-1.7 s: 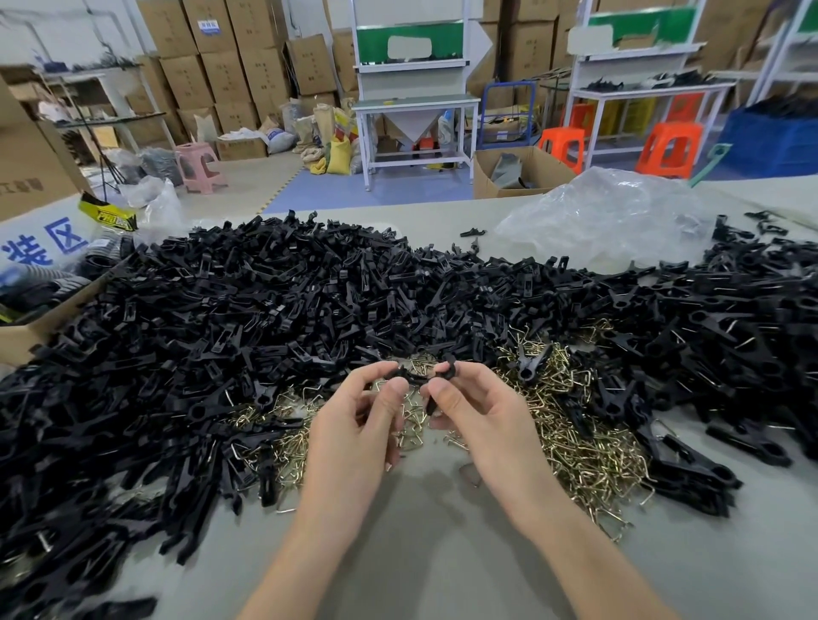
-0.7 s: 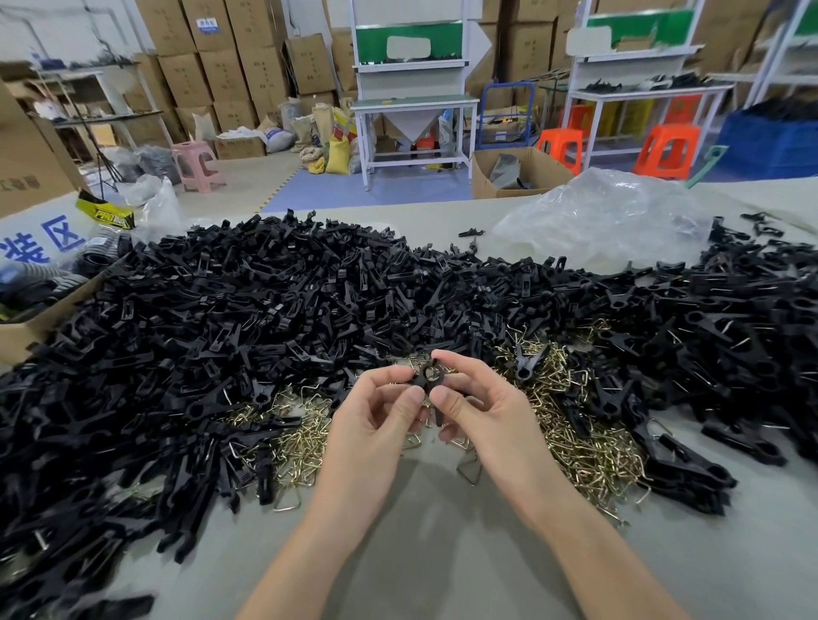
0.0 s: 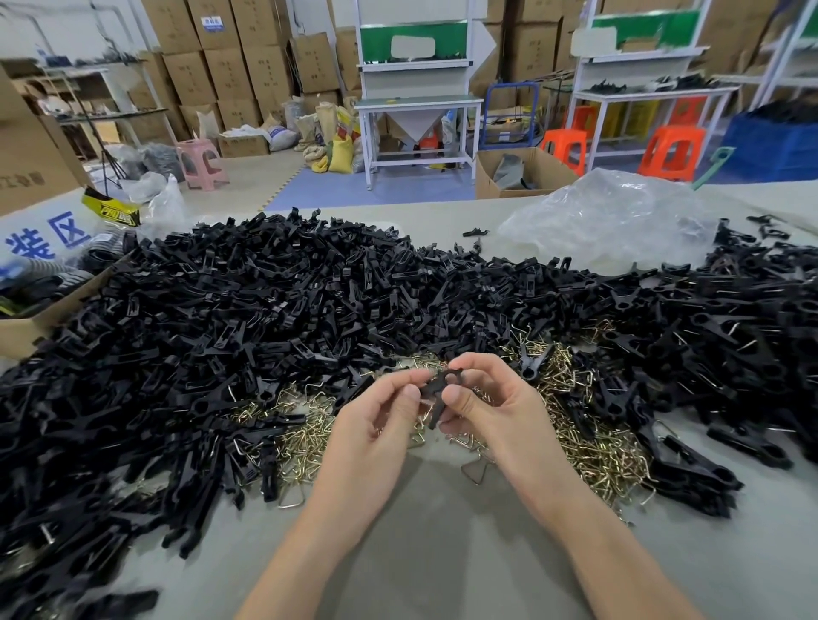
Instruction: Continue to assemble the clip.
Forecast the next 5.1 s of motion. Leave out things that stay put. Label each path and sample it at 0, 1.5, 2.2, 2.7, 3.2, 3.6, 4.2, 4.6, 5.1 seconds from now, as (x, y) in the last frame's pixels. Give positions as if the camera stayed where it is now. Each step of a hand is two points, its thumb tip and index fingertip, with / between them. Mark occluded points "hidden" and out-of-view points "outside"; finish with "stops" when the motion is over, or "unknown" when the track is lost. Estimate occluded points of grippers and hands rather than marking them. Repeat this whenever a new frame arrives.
black plastic clip: (437, 392) (429, 392) (431, 391) (430, 392) (416, 401) (415, 426) (413, 440) (412, 433) (559, 261)
left hand: (409, 387)/(432, 373) (386, 380)/(394, 383) (402, 384)/(409, 394) (398, 385)/(406, 393) (394, 400)/(417, 401) (407, 379)/(451, 396) (424, 407)/(444, 418) (416, 389)/(445, 389) (403, 408)/(420, 375)
right hand: (441, 391)/(442, 370) (420, 415)/(441, 393) (422, 413)/(442, 391) (421, 411)/(441, 392) (407, 427)/(420, 393) (388, 429)/(382, 401) (384, 440)/(378, 429) (392, 437)/(386, 422) (571, 271)/(587, 249)

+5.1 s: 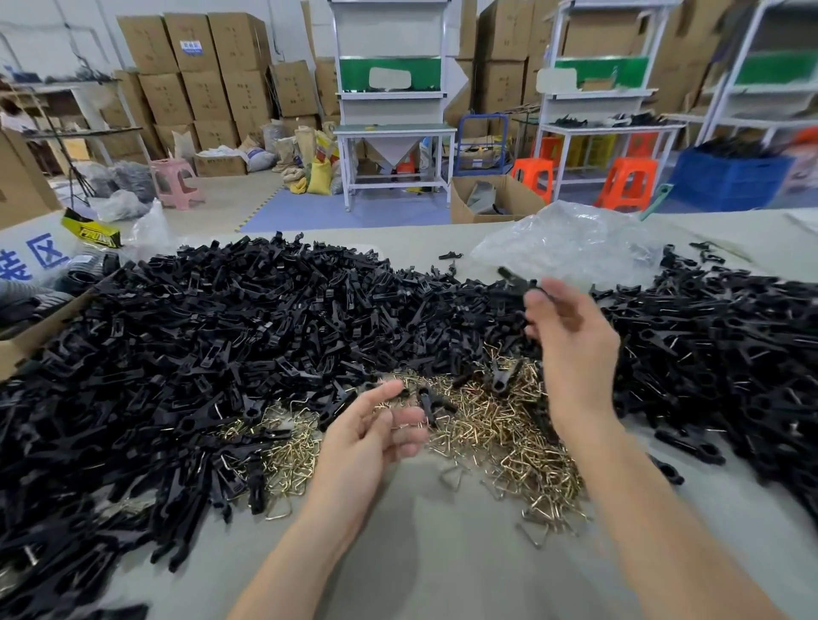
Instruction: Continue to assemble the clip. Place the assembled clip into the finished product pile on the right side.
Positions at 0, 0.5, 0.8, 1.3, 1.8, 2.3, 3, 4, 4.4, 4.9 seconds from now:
black plastic clip: (429, 404) (429, 404) (425, 404) (426, 400) hidden hidden hidden (419, 393) (410, 391) (433, 410)
black plastic clip half: hidden hidden hidden hidden hidden (238, 395) (377, 391) (390, 384) (364, 393) (376, 411)
left hand: (385, 419)/(401, 388) (292, 399)/(282, 373) (289, 415)/(274, 404) (256, 373)/(263, 363) (257, 376)/(262, 370) (240, 418)/(235, 368) (365, 413)/(377, 380) (378, 386)/(385, 368) (360, 380)/(374, 369) (369, 381)/(394, 379)
right hand: (532, 293)/(546, 273) (443, 373)/(445, 339) (432, 400)/(415, 370) (434, 401)/(419, 373) (425, 409)/(404, 382) (427, 408)/(407, 381) (375, 427)/(367, 410) (428, 386)/(418, 377) (426, 385)/(416, 374) (437, 379)/(422, 356)

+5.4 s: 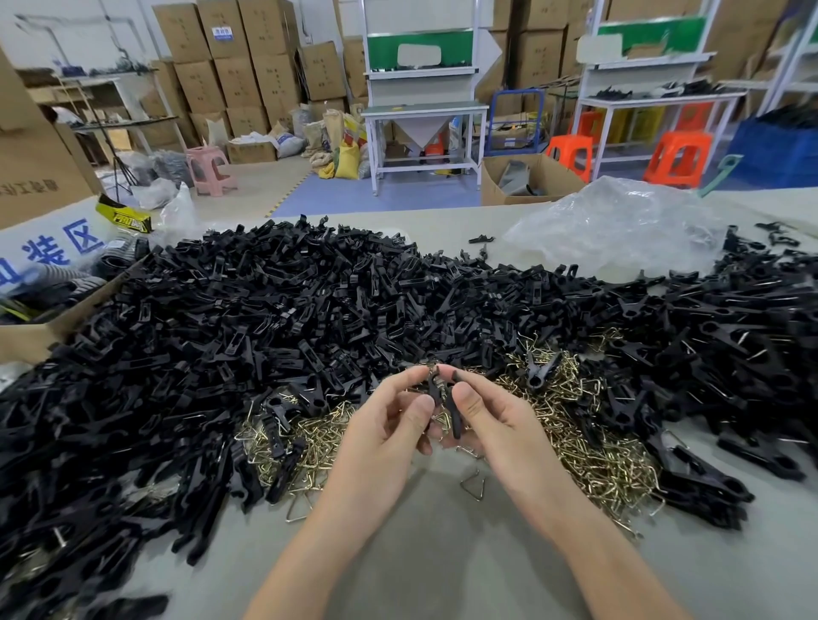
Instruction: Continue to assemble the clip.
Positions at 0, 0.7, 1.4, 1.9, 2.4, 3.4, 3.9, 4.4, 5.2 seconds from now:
black plastic clip: (446, 401) (447, 404) (463, 433) (410, 387) (416, 392) (445, 398) stops
left hand: (425, 401)/(435, 372) (433, 406)/(446, 385) (454, 423)/(461, 404) (398, 383)/(390, 375) (403, 389)/(398, 377) (434, 402)/(439, 379) (436, 405)/(443, 381) (428, 408)/(438, 382) (429, 407)/(440, 383)
right hand: (453, 386)/(431, 364) (450, 387)/(425, 367) (460, 402)/(446, 368) (470, 414)/(469, 391) (493, 387)/(476, 364) (479, 385)/(474, 358) (476, 385)/(478, 363) (477, 389)/(471, 366) (458, 381)/(451, 362)

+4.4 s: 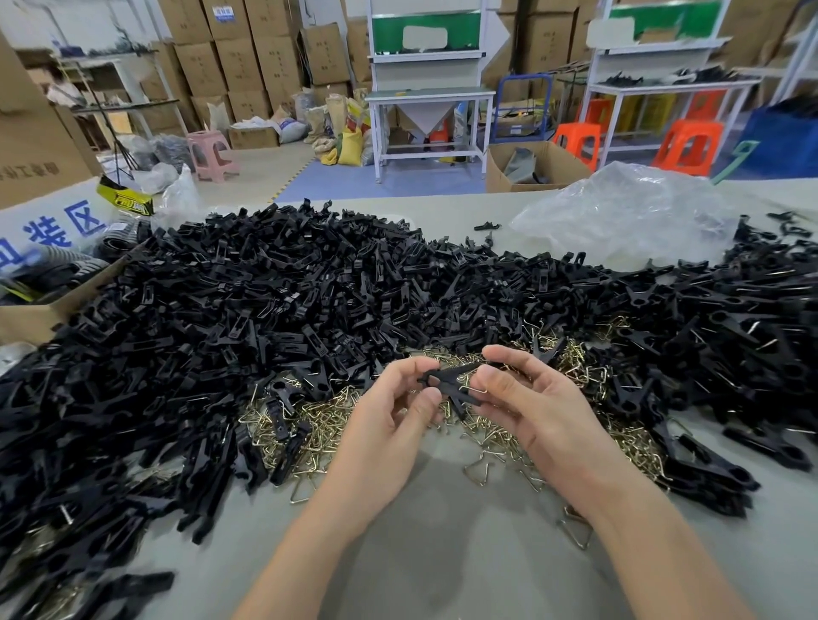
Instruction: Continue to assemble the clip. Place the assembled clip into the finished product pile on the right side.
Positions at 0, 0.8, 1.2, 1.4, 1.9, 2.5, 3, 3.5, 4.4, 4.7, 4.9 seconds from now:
black plastic clip: (451, 382) (452, 382) (481, 406) (493, 408) (494, 412) (470, 371) hidden hidden hidden hidden hidden
black plastic clip: hidden hidden hidden hidden hidden hidden (460, 395) (458, 393) (474, 379) stops
black plastic clip half: hidden hidden hidden hidden hidden hidden hidden hidden (361, 309) (407, 376) (409, 374)
left hand: (434, 392)/(444, 367) (435, 391)/(446, 367) (473, 404)/(488, 414) (475, 414)/(491, 416) (478, 423)/(498, 410) (454, 392)/(462, 361) (391, 389)/(388, 362) (340, 392)/(331, 360) (368, 310)/(372, 292) (406, 383)/(414, 354) (419, 381)/(407, 362)
right hand: (484, 374)/(478, 352) (466, 365)/(458, 346) (470, 389)/(425, 363) (468, 378)/(436, 366) (470, 380)/(430, 359) (445, 375)/(432, 364) (634, 224)/(613, 228) (448, 392)/(442, 368) (489, 374)/(479, 335) (480, 381)/(465, 342) (472, 382)/(458, 346)

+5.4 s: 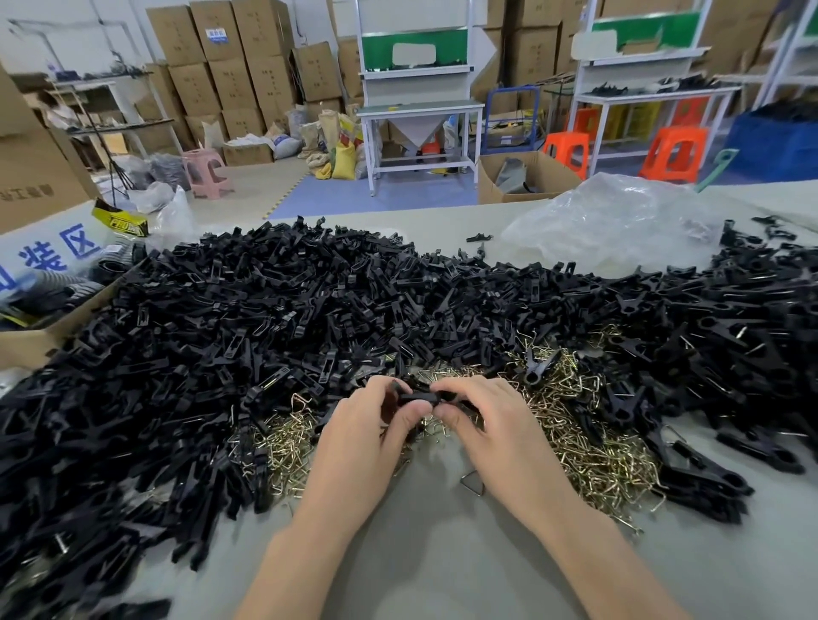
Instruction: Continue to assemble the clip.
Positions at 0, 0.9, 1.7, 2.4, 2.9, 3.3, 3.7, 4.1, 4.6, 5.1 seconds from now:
black plastic clip: (447, 399) (439, 394) (452, 390) (444, 396) (444, 410) (463, 428) (432, 390) (410, 382) (411, 382) (444, 395)
black plastic clip half: (412, 398) (414, 386) (396, 387) (433, 402) hidden hidden hidden hidden hidden hidden
left hand: (423, 405)/(414, 395) (422, 393)/(432, 379) (420, 385)/(422, 378) (429, 384)/(446, 377) (425, 384)/(452, 390) (447, 405)/(459, 368) (411, 381)/(418, 375) (389, 374)/(390, 374) (392, 372)/(394, 374) (442, 408)/(432, 381)
right hand: (436, 405)/(429, 382) (446, 396)/(428, 382) (458, 391)/(449, 370) (448, 398)/(439, 377) (454, 403)/(438, 386) (456, 392)/(424, 394) (471, 389)/(463, 396) (443, 443)/(438, 410) (430, 422)/(433, 416) (471, 384)/(462, 388)

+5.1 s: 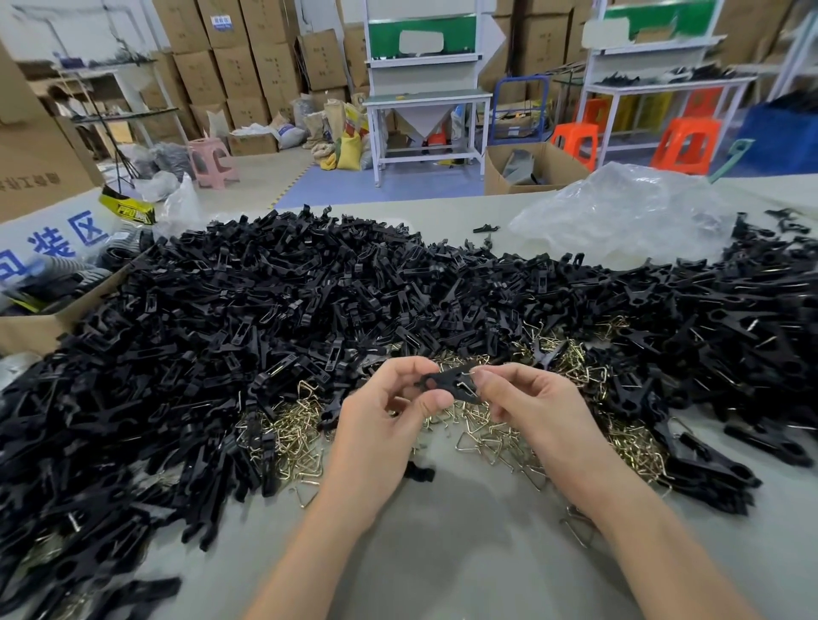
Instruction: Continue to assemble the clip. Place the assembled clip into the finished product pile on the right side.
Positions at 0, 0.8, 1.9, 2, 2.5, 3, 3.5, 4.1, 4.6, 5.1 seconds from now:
black plastic clip: (451, 382) (458, 389) (489, 393) (468, 371) (640, 237) (677, 253) stops
black plastic clip half: hidden hidden hidden hidden hidden (389, 389) (399, 387) (406, 378) (427, 375) (418, 377)
left hand: (449, 395)/(440, 368) (456, 405)/(445, 380) (488, 409)/(490, 374) (459, 392)/(459, 371) (463, 410)/(446, 369) (390, 403)/(382, 392) (392, 396)/(395, 387) (409, 384)/(415, 368) (415, 367)/(433, 357) (419, 381)/(427, 364)
right hand: (478, 372)/(469, 376) (476, 380)/(476, 393) (499, 348)/(426, 357) (502, 347)/(435, 346) (687, 228)/(604, 248) (461, 392)/(446, 369) (465, 390)/(453, 365) (463, 379)/(452, 350) (462, 371)/(457, 341) (455, 382)/(458, 337)

